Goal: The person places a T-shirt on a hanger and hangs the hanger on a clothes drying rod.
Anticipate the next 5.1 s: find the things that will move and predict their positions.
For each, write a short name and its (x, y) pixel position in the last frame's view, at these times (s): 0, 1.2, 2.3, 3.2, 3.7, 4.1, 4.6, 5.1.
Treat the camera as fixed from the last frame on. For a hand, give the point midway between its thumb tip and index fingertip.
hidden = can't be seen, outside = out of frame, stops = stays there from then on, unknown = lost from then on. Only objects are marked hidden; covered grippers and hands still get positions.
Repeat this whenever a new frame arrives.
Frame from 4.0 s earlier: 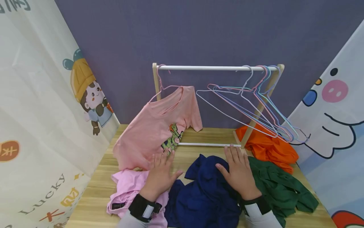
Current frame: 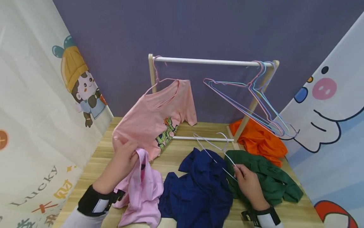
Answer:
white wire hanger: (221, 157) (221, 159) (223, 163) (222, 166) (230, 163) (229, 165) (212, 162) (204, 161)
light pink T-shirt: (141, 189) (189, 161) (180, 156) (182, 156) (187, 155) (186, 161) (185, 166) (184, 166)
left hand: (139, 152) (176, 134) (171, 134) (173, 140) (177, 148) (183, 155) (191, 154) (187, 154)
right hand: (237, 170) (237, 172) (244, 176) (244, 180) (251, 173) (250, 173) (232, 169) (222, 168)

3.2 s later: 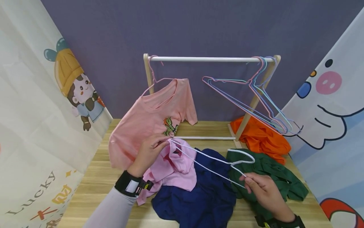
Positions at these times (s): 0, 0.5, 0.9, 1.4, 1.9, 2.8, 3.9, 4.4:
white wire hanger: (223, 167) (232, 164) (230, 166) (212, 163) (204, 163) (192, 162) (192, 136) (188, 136)
light pink T-shirt: (173, 168) (174, 171) (176, 174) (178, 175) (176, 175) (178, 177) (175, 167) (178, 164)
left hand: (172, 142) (176, 150) (182, 157) (191, 156) (186, 156) (193, 160) (193, 134) (189, 134)
right hand: (246, 182) (253, 174) (253, 174) (233, 171) (223, 170) (211, 168) (186, 167) (197, 159)

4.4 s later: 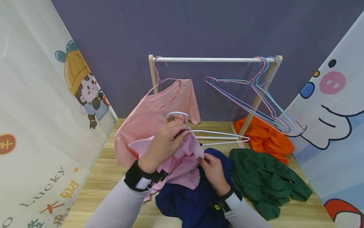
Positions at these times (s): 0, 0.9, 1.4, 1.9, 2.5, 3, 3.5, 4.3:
white wire hanger: (191, 134) (182, 138) (181, 143) (184, 144) (188, 149) (194, 152) (195, 152) (195, 146)
light pink T-shirt: (181, 161) (194, 158) (193, 159) (194, 161) (193, 163) (193, 166) (193, 166) (189, 163)
left hand: (192, 132) (182, 142) (181, 146) (185, 146) (189, 149) (198, 155) (196, 153) (180, 147)
right hand: (199, 158) (241, 135) (243, 134) (231, 142) (214, 150) (201, 155) (204, 155) (216, 148)

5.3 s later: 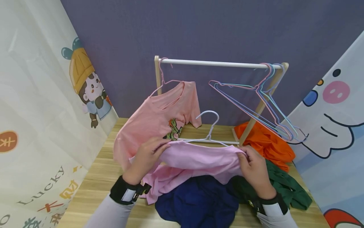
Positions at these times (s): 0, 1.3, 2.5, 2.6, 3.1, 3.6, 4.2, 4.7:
white wire hanger: (206, 144) (206, 148) (247, 118) (242, 120) (217, 127) (208, 90) (186, 85) (181, 92)
light pink T-shirt: (193, 163) (196, 168) (221, 147) (219, 150) (202, 158) (191, 135) (176, 138) (173, 139)
left hand: (172, 145) (165, 149) (139, 108) (140, 109) (143, 111) stops
right hand: (240, 153) (242, 163) (277, 151) (271, 154) (231, 164) (211, 122) (177, 109) (169, 112)

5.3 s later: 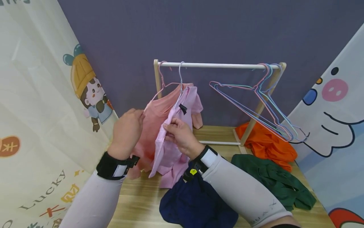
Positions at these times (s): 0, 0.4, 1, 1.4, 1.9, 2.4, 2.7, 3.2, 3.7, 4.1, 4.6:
light pink T-shirt: (172, 143) (171, 144) (172, 135) stops
navy blue T-shirt: (197, 200) (197, 200) (197, 200) (199, 192) (196, 189) (192, 187) (192, 187) (196, 188) stops
right hand: (165, 124) (171, 128) (211, 161) (203, 199) (198, 194) (194, 188) (195, 189) (232, 125) (263, 101) (265, 102) (265, 104)

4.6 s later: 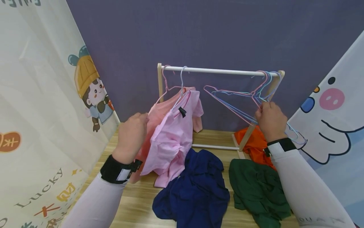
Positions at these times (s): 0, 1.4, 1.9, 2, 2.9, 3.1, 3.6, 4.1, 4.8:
pink wire hanger: (249, 107) (240, 124) (233, 163) (232, 164) (231, 165) stops
salmon printed T-shirt on a pink hanger: (152, 124) (151, 124) (151, 123) (151, 123) (142, 131) stops
left hand: (148, 119) (147, 119) (147, 116) (146, 116) (198, 149) (207, 158) (210, 166) (208, 159) (211, 143)
right hand: (264, 109) (254, 129) (245, 169) (243, 171) (242, 172) (242, 173) stops

